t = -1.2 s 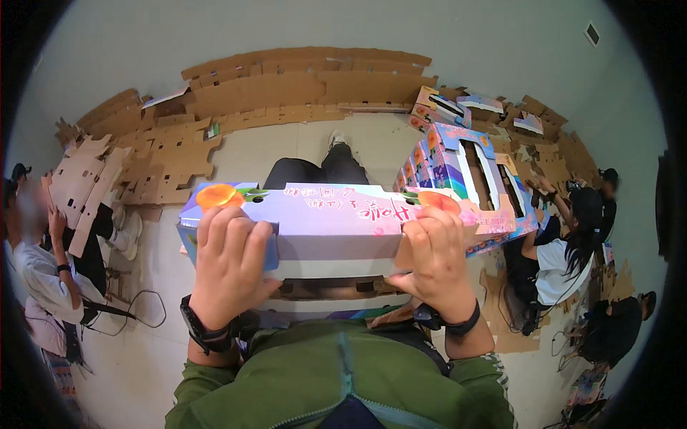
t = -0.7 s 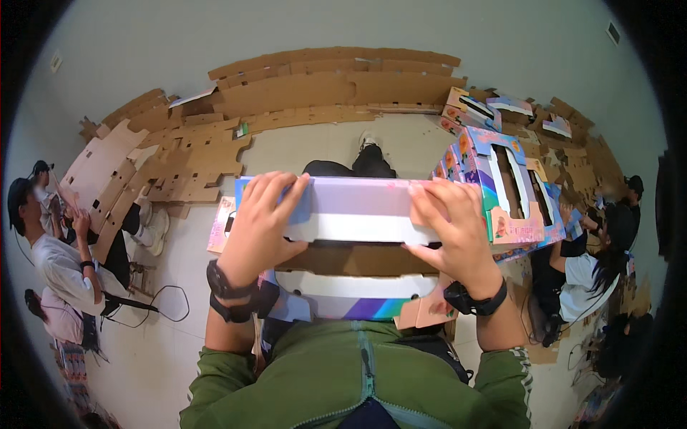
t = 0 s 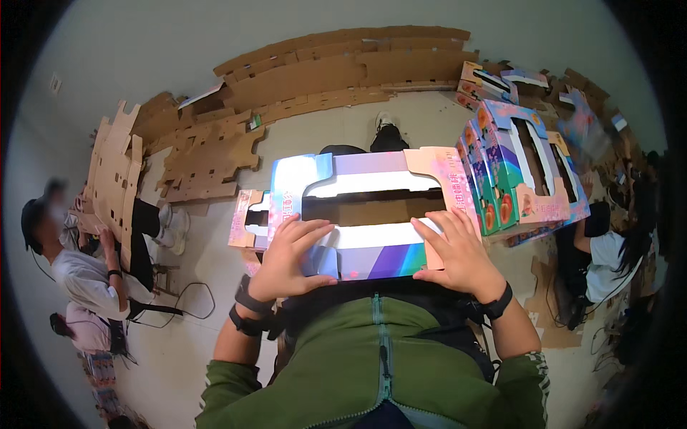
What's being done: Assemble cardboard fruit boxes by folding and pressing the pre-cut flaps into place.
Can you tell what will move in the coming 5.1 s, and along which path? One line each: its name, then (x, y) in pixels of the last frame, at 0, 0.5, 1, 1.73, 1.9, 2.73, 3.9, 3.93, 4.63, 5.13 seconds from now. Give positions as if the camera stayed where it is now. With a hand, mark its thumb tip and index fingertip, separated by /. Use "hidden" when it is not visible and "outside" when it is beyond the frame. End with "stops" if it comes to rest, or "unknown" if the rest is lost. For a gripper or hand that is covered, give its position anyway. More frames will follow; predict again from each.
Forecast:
colorful cardboard fruit box: (374, 212) (372, 211) (373, 212) (375, 193) (368, 179) (370, 178) (555, 125) (560, 131) (541, 145) (541, 145)
left hand: (333, 287)/(335, 231) (334, 281)/(331, 230) (335, 283)/(331, 237) (353, 265)/(338, 223) (394, 259)/(371, 214) (353, 227)/(328, 220) (345, 277)/(346, 257) (346, 278)/(347, 258) (337, 276)/(337, 259) (337, 276)/(336, 262)
right hand: (413, 278)/(414, 224) (425, 278)/(418, 230) (425, 273)/(422, 240) (431, 237)/(420, 211) (438, 191)/(428, 172) (420, 222)/(404, 173) (544, 137)/(579, 135) (540, 136)/(575, 136) (519, 153)/(548, 144) (509, 160)/(520, 146)

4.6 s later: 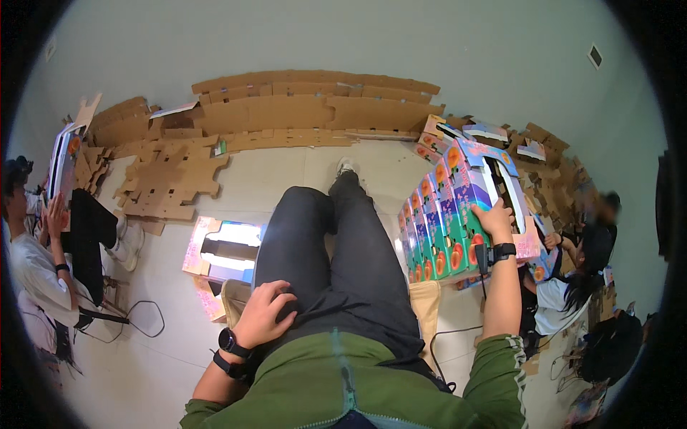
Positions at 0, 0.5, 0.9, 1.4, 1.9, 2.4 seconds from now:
right hand: (472, 209)/(501, 201) (461, 216)/(473, 204) (447, 257)/(448, 248) (447, 258)/(448, 243) (446, 259)/(445, 248) (427, 278)/(423, 268)

